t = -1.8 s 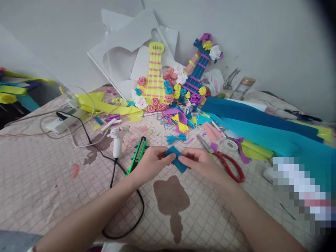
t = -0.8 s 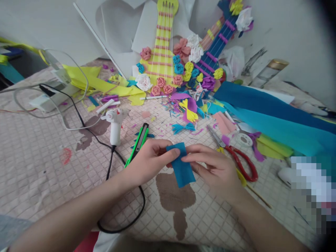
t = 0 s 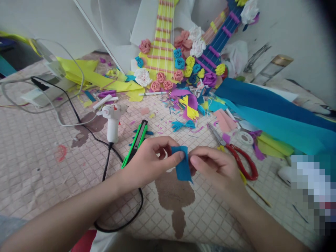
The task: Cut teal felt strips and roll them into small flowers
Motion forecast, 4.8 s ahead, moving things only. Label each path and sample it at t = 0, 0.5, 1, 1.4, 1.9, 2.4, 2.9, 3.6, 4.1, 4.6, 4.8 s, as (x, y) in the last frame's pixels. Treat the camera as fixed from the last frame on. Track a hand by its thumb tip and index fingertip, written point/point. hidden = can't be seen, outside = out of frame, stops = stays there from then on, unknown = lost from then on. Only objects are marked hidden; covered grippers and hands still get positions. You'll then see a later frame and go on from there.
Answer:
small teal felt strip: (182, 164) (184, 164) (185, 166) (187, 160) (187, 157) (191, 153) (191, 152) (189, 147) stops
left hand: (186, 154)/(181, 159) (188, 150)/(187, 156) (191, 162)/(186, 168) (193, 169)/(190, 180) (195, 168)/(190, 177) (191, 160)/(194, 177) (188, 159)/(192, 176) (185, 154)/(189, 169) (186, 156)/(192, 170) (187, 156)/(190, 171) (188, 156)/(189, 169)
right hand: (190, 157)/(189, 163) (184, 162)/(185, 167) (189, 156)/(188, 155) (190, 152)/(189, 153) (191, 149)/(194, 155) (196, 146)/(196, 151) (196, 145)/(196, 150) (187, 154)/(188, 155) (191, 149)/(195, 154) (198, 144)/(201, 148) (200, 143)/(203, 147)

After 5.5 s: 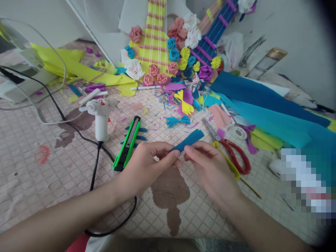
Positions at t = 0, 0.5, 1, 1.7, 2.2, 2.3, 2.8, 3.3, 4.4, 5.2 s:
small teal felt strip: (187, 141) (185, 141) (178, 150) (183, 145) (181, 152) (181, 152) (178, 150) (178, 149) (173, 150) (174, 140)
left hand: (180, 153)/(182, 165) (176, 148)/(175, 159) (166, 146)/(163, 153) (183, 157)/(180, 163) (182, 152)/(179, 160) (180, 149)/(177, 154) (178, 148)/(175, 152) (179, 148)/(175, 152) (169, 137)/(169, 143) (178, 147)/(176, 157)
right hand: (185, 147)/(189, 151) (195, 140)/(198, 144) (181, 157)/(181, 155) (184, 151)/(185, 150) (182, 151)/(182, 156) (182, 151)/(181, 155) (177, 157)/(176, 160) (172, 165)/(173, 171) (170, 165)/(172, 177) (167, 168)/(166, 170)

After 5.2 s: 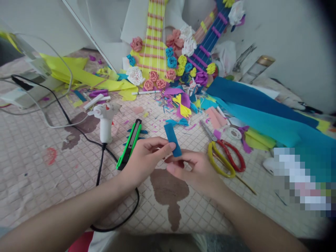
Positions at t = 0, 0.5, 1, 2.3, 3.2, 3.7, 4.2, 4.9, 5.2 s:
small teal felt strip: (173, 140) (171, 137) (170, 135) (166, 130) (146, 114) stops
scissors with red and yellow handles: (215, 140) (217, 142) (244, 139) (207, 121) (174, 158) (176, 158) (178, 159) (180, 158) (180, 157)
left hand: (176, 146)/(176, 155) (175, 143)/(173, 151) (175, 143)/(172, 150) (174, 143)/(172, 152) (158, 128)/(155, 140) (156, 126)/(155, 139) (156, 127)/(157, 137) (158, 130)/(158, 139) (159, 129)/(158, 140)
right hand: (167, 166)/(166, 168) (220, 156)/(225, 151) (254, 162)/(246, 160) (180, 132)/(185, 133) (165, 176)/(163, 171) unknown

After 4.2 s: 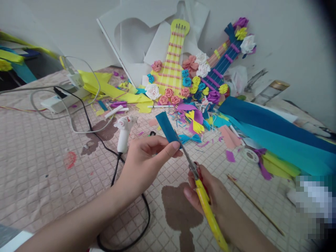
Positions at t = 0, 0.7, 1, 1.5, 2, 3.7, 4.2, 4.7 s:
left hand: (179, 145)/(180, 155) (181, 148)/(181, 157) (182, 147)/(181, 158) (181, 147)/(181, 158) (181, 147)/(180, 158) (182, 147)/(179, 159) (182, 148)/(178, 162) (182, 147)/(176, 160)

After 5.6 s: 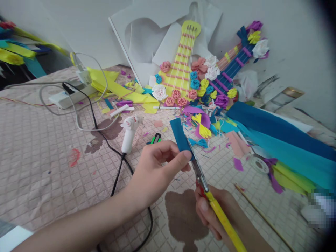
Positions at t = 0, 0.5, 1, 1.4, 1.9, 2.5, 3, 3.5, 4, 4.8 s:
small teal felt strip: (181, 139) (181, 139) (188, 146) (207, 177) (203, 182) (201, 181) (199, 179) (195, 169) (189, 156) (192, 159)
scissors with red and yellow handles: (206, 190) (215, 187) (224, 183) (261, 181) (235, 181) (235, 184) (234, 182) (221, 187) (209, 191) (207, 191)
left hand: (192, 153)/(187, 167) (193, 154)/(187, 168) (199, 163)/(194, 176) (214, 195)/(206, 207) (211, 180)/(204, 183) (205, 177)/(201, 182) (204, 173)/(198, 179) (198, 162)/(193, 171) (192, 151)/(188, 157) (193, 154)/(192, 159)

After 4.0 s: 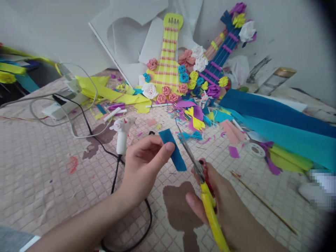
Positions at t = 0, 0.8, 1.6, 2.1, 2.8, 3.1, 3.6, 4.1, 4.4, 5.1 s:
small teal felt strip: (173, 150) (174, 152) (176, 154) (176, 154) (176, 154) (176, 154) (175, 152) (178, 155) (179, 156) (190, 174)
scissors with red and yellow handles: (202, 181) (200, 182) (201, 181) (201, 182) (201, 182) (200, 182) (200, 180) (201, 182) (201, 182) (230, 162)
left hand: (174, 145)/(173, 151) (175, 148)/(174, 153) (175, 149)/(174, 152) (176, 149)/(175, 152) (175, 148)/(174, 153) (175, 148)/(174, 153) (174, 146)/(172, 153) (179, 148)/(175, 158) (180, 149)/(178, 160) (194, 166)/(188, 175)
right hand: (185, 191)/(191, 173) (186, 188)/(194, 171) (186, 187)/(199, 176) (187, 187)/(200, 180) (186, 185)/(198, 179) (187, 185)/(197, 178) (189, 187)/(200, 185) (187, 188)/(197, 181) (188, 187)/(197, 181) (208, 171)/(198, 170)

